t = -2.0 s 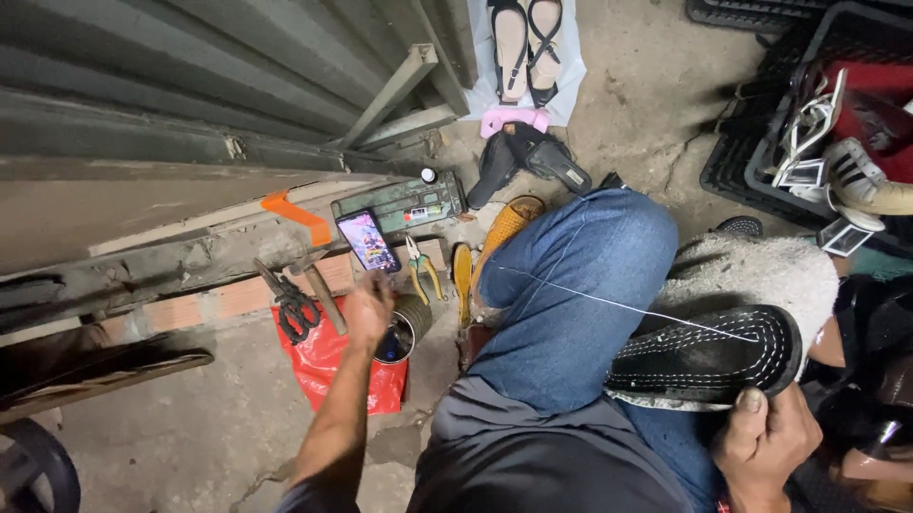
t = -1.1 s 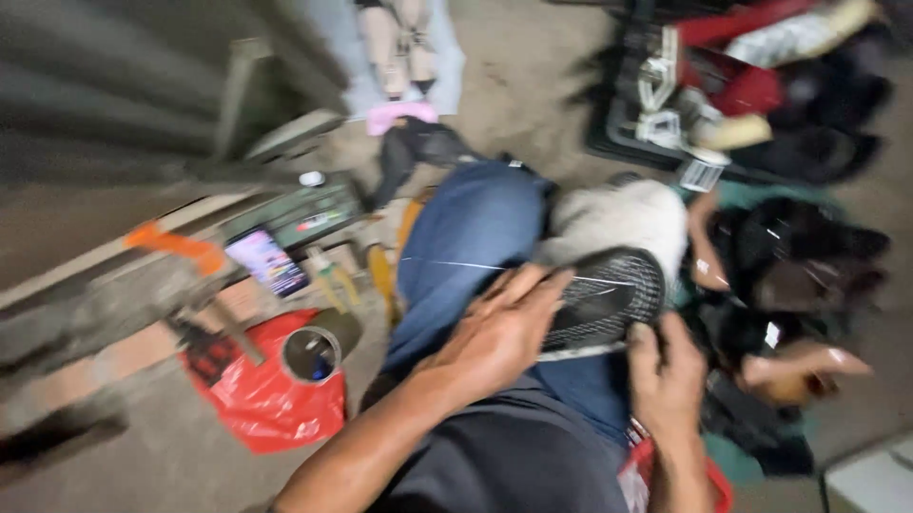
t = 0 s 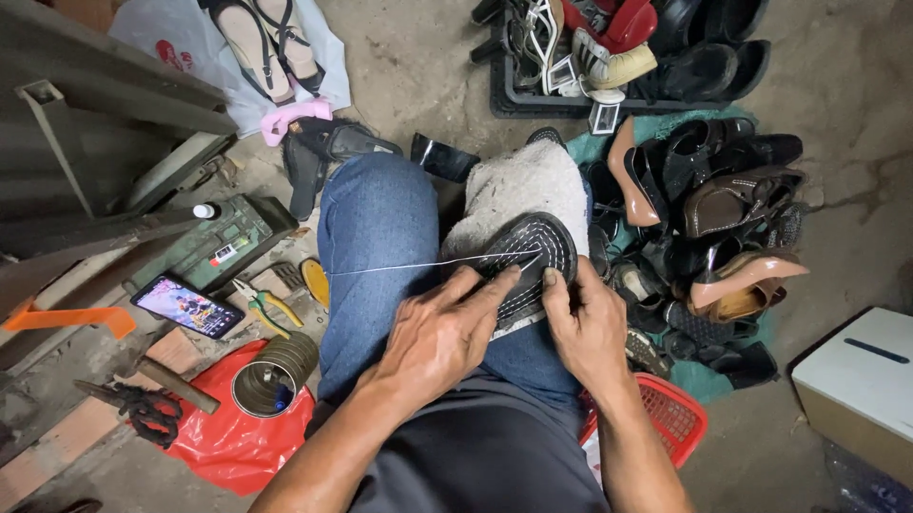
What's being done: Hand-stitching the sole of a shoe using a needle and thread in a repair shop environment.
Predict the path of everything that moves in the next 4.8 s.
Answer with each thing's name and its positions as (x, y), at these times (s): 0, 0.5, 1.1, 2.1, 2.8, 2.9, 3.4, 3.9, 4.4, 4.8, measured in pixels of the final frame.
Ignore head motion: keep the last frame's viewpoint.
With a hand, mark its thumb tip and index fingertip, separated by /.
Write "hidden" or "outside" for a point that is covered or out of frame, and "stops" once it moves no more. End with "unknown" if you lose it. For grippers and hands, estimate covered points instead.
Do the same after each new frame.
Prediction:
black sandal sole with white stitching: (516, 274) (516, 273) (513, 266) (497, 271) (484, 281) (483, 286) (461, 283) (465, 289) (484, 277) (490, 270)
stitching awl needle: (522, 268) hidden hidden hidden hidden hidden (367, 286) (408, 287) (451, 288) (487, 288)
white thread: (428, 264) (428, 264) (428, 264) (350, 276) (345, 279) (340, 281) (419, 264) (455, 259) (371, 275) (483, 266)
left hand: (486, 302)/(521, 278) (480, 299)/(518, 269) (515, 249)/(485, 317) (490, 271)/(499, 245) (454, 270)/(471, 255) (480, 262)/(471, 258) (405, 290)/(374, 301) (426, 272)/(394, 310) (482, 274)/(486, 260) (471, 295)/(461, 306)
right hand: (550, 276)/(551, 291) (536, 287)/(555, 297) (536, 277)/(573, 286) (603, 279)/(592, 277) (536, 268)/(524, 216) (548, 274)/(500, 235) (515, 265)/(494, 222) (586, 319)/(568, 332) (500, 289)/(523, 245) (521, 282)/(530, 268)

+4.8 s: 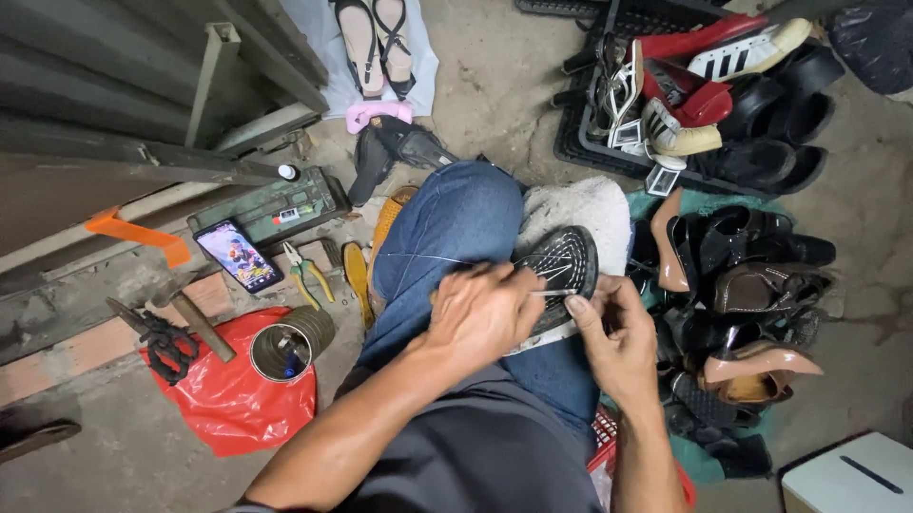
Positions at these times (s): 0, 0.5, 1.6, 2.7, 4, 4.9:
black sandal sole with white stitching: (546, 282) (568, 284) (552, 294) (565, 285) (568, 287) (581, 285)
stitching awl needle: (548, 294) hidden (489, 286) hidden hidden (588, 284)
white thread: (545, 275) (447, 263) (526, 281) (454, 268) (454, 265) (442, 258)
left hand: (533, 296)/(518, 305) (567, 308)/(563, 304) (453, 311)/(468, 311) (544, 317)/(576, 288) (556, 320)/(593, 291) (547, 309)/(587, 293)
right hand: (574, 299)/(583, 289) (592, 303)/(590, 300) (591, 307)/(596, 309) (652, 303)/(656, 310) (589, 320)/(600, 338) (603, 305)/(605, 322)

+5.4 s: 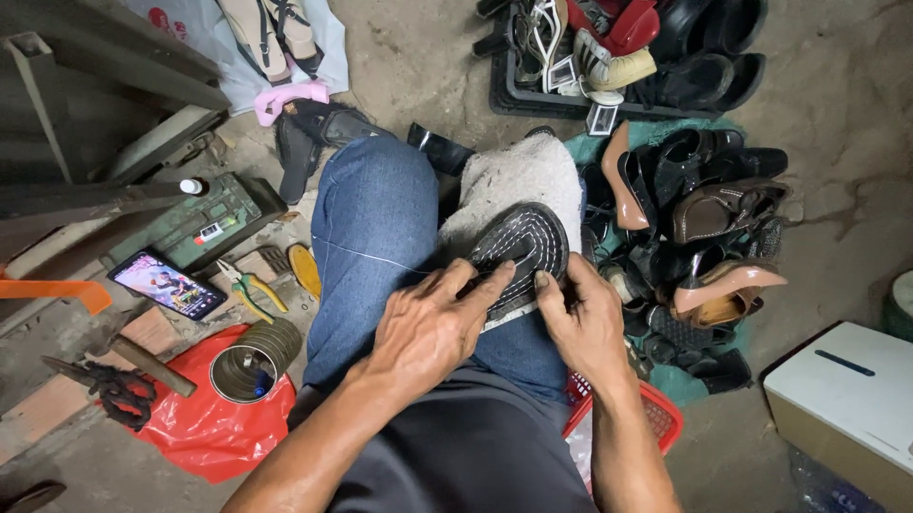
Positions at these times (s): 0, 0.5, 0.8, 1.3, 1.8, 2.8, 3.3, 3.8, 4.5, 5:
black sandal sole with white stitching: (514, 262) (509, 255) (510, 245) (497, 267) (488, 268) (482, 271) (481, 268) (479, 260) (448, 272) (458, 272)
stitching awl needle: (516, 262) hidden hidden hidden hidden hidden hidden (379, 265) (343, 273) (374, 266)
white thread: (378, 258) (378, 258) (378, 258) (369, 244) (351, 247) (343, 250) (351, 245) (348, 246) (411, 250) (452, 245)
left hand: (479, 298)/(514, 273) (499, 300)/(496, 312) (494, 279)/(510, 268) (456, 263)/(523, 239) (438, 262)/(511, 238) (440, 262)/(502, 233) (448, 265)/(501, 234) (463, 258)/(473, 251) (378, 279)/(326, 293) (392, 268)/(387, 290)
right hand: (543, 277)/(551, 294) (535, 283)/(549, 289) (535, 269)/(566, 289) (572, 254)/(564, 259) (542, 282)/(536, 269) (599, 286)/(585, 287) (526, 254)/(519, 230) (536, 265)/(497, 233) (517, 261)/(508, 223) (610, 288)/(599, 322)

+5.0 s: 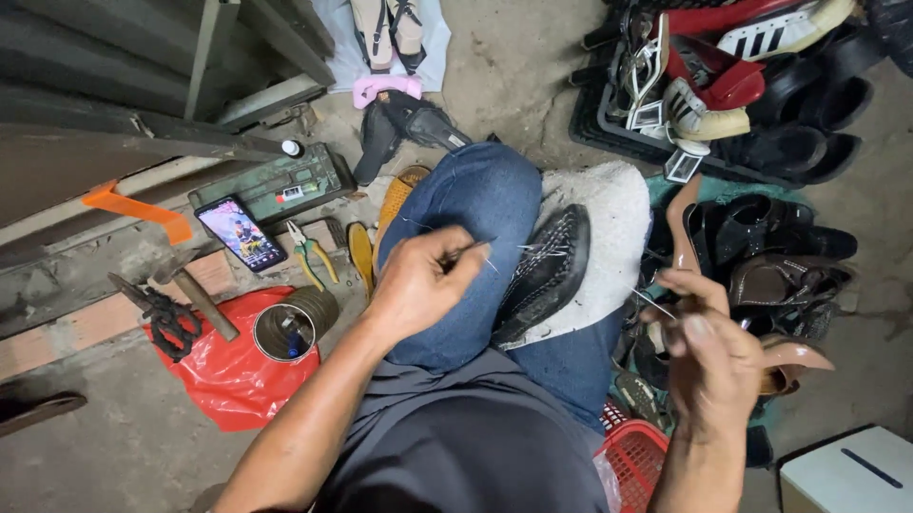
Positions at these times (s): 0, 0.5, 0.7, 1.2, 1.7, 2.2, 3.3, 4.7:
black sandal sole with white stitching: (544, 275) (562, 270) (565, 276) (583, 267) (561, 275) (561, 279) (571, 271) (587, 316)
stitching awl needle: (465, 252) (528, 268) (556, 275) hidden hidden hidden hidden (584, 268)
white thread: (531, 251) (562, 256) (568, 266) (451, 237) (389, 256) (555, 258) (438, 247) (500, 254)
left hand: (480, 258)/(472, 278) (552, 292)/(561, 292) (553, 283)/(531, 297) (579, 278)/(575, 269) (177, 225)/(181, 266) (534, 286)/(534, 254) (539, 307)/(578, 264) (537, 300)/(569, 277)
right hand: (695, 322)/(674, 353) (572, 291)/(611, 267) (575, 298)/(605, 299) (586, 295)/(606, 313) (583, 296)/(606, 320) (611, 302)/(615, 304) (735, 311)/(690, 355) (628, 304)/(625, 318)

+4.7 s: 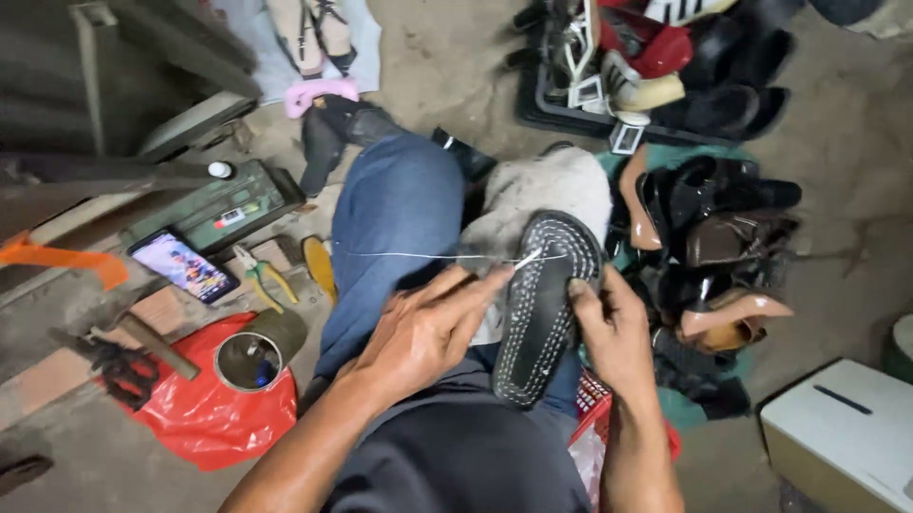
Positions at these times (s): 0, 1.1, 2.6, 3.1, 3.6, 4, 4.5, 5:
black sandal sole with white stitching: (544, 305) (548, 305) (491, 309) (485, 303) (488, 302) stops
stitching awl needle: (522, 262) (548, 267) hidden hidden hidden (435, 267) (439, 257) (485, 270)
white thread: (442, 256) (442, 256) hidden hidden (524, 257) (469, 257) (470, 246) (482, 254)
left hand: (479, 302)/(509, 274) (502, 302)/(541, 274) (466, 262)/(468, 265) (465, 258)/(463, 264) (471, 247)/(471, 261) (476, 282)/(420, 277) (447, 264)/(429, 278) (472, 272)/(477, 267)
right hand: (581, 287)/(580, 301) (566, 289)/(572, 300) (550, 269)/(568, 231) (557, 265)/(550, 263) (531, 270)/(522, 219) (537, 261)/(546, 202) (560, 326)/(550, 312) (514, 290)/(551, 221)

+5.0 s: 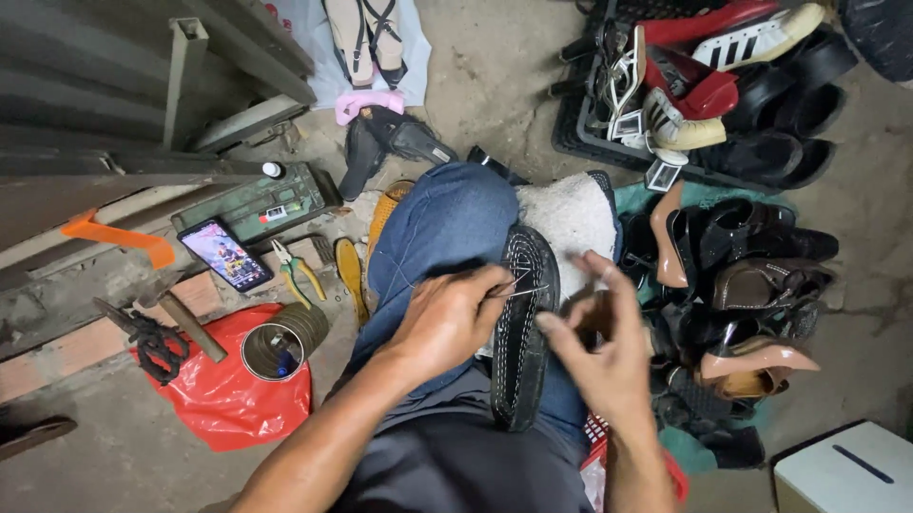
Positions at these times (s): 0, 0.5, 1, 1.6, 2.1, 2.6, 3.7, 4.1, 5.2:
black sandal sole with white stitching: (524, 325) (525, 328) (536, 333) (527, 334) (534, 334) (532, 335) (566, 350) (567, 347) (549, 341)
stitching awl needle: (516, 294) (511, 304) hidden hidden hidden hidden (566, 303) (571, 301) hidden
white thread: (516, 279) (516, 282) (543, 295) (391, 279) (437, 284) (426, 283) (452, 290) stops
left hand: (503, 295)/(509, 290) (497, 302)/(478, 311) (523, 304)/(520, 303) (240, 272)/(215, 264) (501, 318)/(523, 302) (507, 317)/(528, 291) (521, 336)/(551, 321) (528, 332)/(561, 313) (516, 313)/(554, 298)
right hand: (544, 318)/(587, 255) (543, 314)/(548, 305) (562, 320)/(571, 347) (550, 324)/(566, 346) (590, 324)/(594, 329) (605, 339)/(609, 307) (595, 340)/(593, 350) (587, 336)/(595, 354) (548, 341)/(569, 312)

